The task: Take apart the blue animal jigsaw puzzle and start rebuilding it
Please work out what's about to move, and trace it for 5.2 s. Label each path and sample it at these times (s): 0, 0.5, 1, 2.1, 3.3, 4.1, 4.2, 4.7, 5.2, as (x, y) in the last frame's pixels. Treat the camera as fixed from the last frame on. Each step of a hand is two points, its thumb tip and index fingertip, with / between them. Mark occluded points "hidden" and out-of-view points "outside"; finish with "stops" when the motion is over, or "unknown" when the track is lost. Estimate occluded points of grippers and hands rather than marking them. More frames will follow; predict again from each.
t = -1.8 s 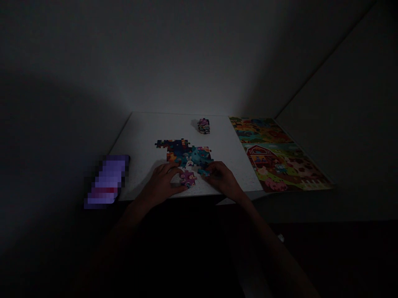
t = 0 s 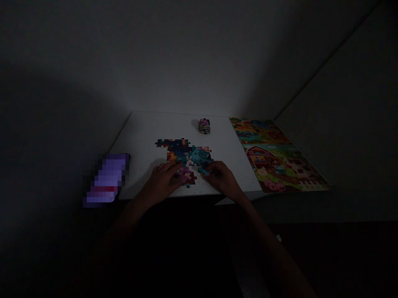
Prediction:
dark blue jigsaw piece: (204, 171) (204, 170) (204, 171) (186, 179) stops
left hand: (182, 179)/(184, 165) (183, 179)/(184, 163) (184, 182)/(190, 165) (172, 176)/(181, 163) (171, 167)/(171, 162) (174, 165)/(175, 158) (174, 165)/(175, 159) (174, 158)/(175, 154) (174, 150)/(174, 147)
right hand: (205, 176)/(208, 171) (205, 175)/(208, 171) (205, 176)/(208, 171) (190, 185)/(188, 179) (202, 154)/(204, 146) stops

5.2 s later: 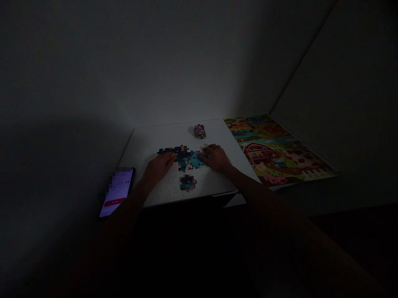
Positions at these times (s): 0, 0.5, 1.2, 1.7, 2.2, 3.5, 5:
orange jigsaw piece: (172, 157) (182, 170) (186, 180) stops
left hand: (173, 159)/(173, 155) (180, 177)/(186, 169) (183, 189)/(191, 179) (187, 191)/(188, 176) (186, 189)/(185, 175) (179, 168)/(184, 163) (181, 168)/(183, 163)

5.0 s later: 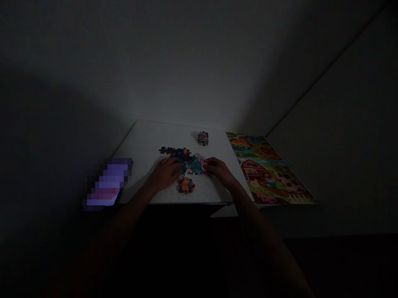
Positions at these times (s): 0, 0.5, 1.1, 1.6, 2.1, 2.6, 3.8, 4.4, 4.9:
teal and pink jigsaw piece: (199, 165) (191, 174) (189, 178) (189, 179) (187, 182) stops
left hand: (181, 170)/(183, 165) (181, 170)/(183, 165) (181, 170)/(183, 165) (181, 170)/(183, 165) (180, 170)/(183, 166) (180, 170)/(183, 166) (185, 167)/(187, 162) (211, 178)/(205, 166) (204, 176)/(205, 168)
right hand: (204, 166)/(206, 164) (194, 176)/(197, 175) (191, 185)/(189, 173) (191, 183)/(189, 174) (187, 183)/(189, 180) (187, 183)/(188, 181) (217, 159)/(215, 159) stops

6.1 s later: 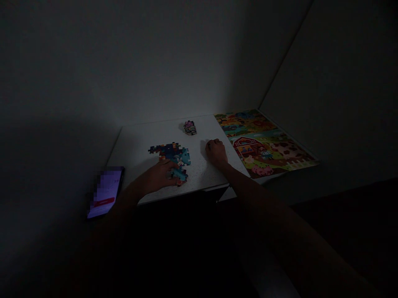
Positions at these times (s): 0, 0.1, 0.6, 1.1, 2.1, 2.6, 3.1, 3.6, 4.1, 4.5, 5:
left hand: (180, 180)/(180, 171) (179, 180)/(180, 170) (183, 180)/(181, 166) (184, 180)/(181, 162) (181, 186)/(184, 170) (184, 185)/(184, 168) (164, 154)/(163, 147) (162, 153)/(164, 147) stops
right hand: (208, 145)/(208, 145) (208, 145)/(208, 145) (208, 145)/(208, 145) (208, 145)/(208, 145) (208, 145)/(208, 145) (201, 150)/(201, 145) (183, 156)/(186, 146) (185, 156)/(186, 148) (186, 149)/(191, 145) (188, 154)/(191, 150) (189, 152)/(191, 149)

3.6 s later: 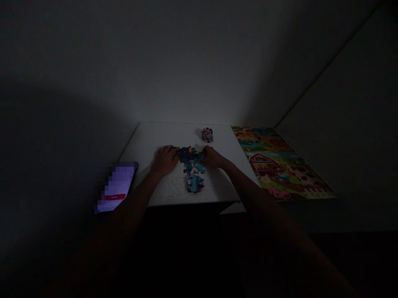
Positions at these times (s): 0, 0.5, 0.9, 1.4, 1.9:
right hand: (199, 162)/(201, 154) (205, 156)/(209, 152) (205, 161)/(209, 158) (206, 160)/(208, 157) (206, 153)/(205, 151)

